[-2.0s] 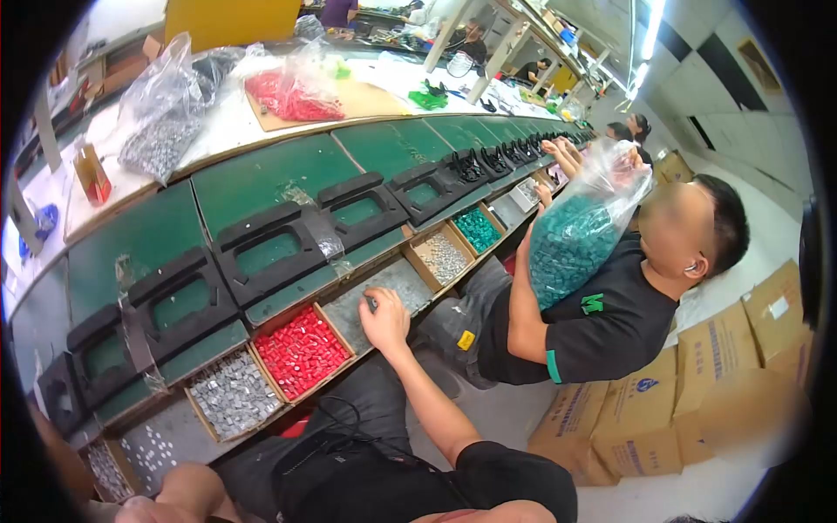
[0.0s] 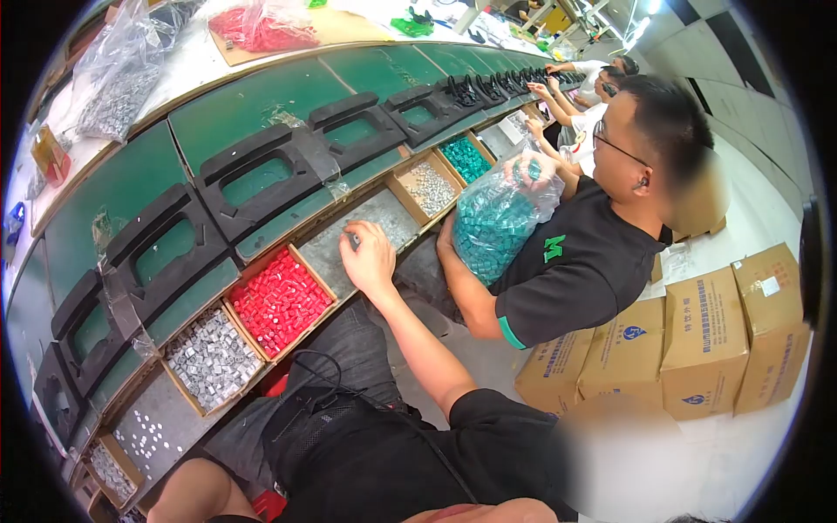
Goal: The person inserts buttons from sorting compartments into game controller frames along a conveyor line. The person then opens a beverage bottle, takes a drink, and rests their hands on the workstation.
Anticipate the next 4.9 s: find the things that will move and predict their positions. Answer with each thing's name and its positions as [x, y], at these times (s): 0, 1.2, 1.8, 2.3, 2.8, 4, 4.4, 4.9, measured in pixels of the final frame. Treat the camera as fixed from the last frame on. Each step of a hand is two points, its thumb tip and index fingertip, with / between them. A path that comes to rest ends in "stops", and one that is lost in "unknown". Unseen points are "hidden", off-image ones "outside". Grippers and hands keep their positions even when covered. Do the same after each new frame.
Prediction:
right hand: [344, 236]/[348, 231] [345, 350]/[371, 313] [344, 347]/[369, 314] [331, 325]/[356, 295] [321, 313]/[338, 290] [322, 315]/[346, 295] [320, 316]/[337, 294] [321, 314]/[339, 289]

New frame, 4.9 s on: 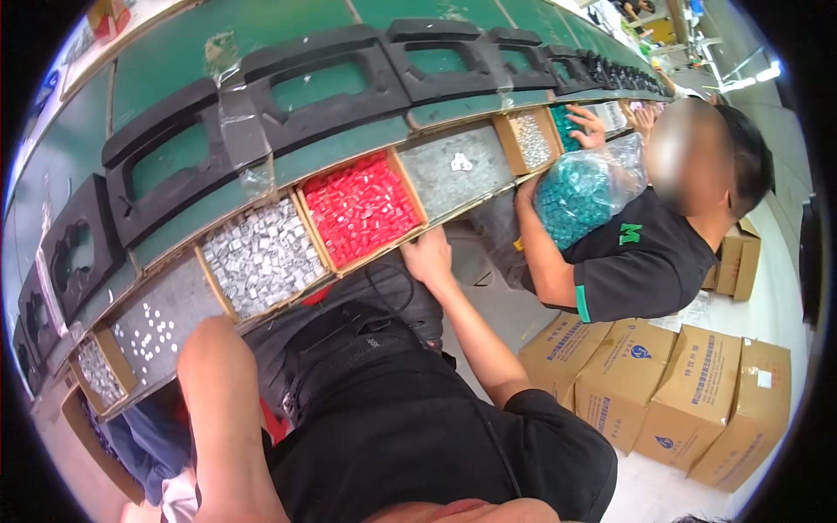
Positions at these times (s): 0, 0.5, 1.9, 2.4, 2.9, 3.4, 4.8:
right hand: [395, 234]/[418, 213] [393, 233]/[417, 216] [394, 235]/[414, 216] [391, 234]/[416, 214] [389, 234]/[414, 214] [389, 235]/[413, 216] [421, 165]/[436, 147]

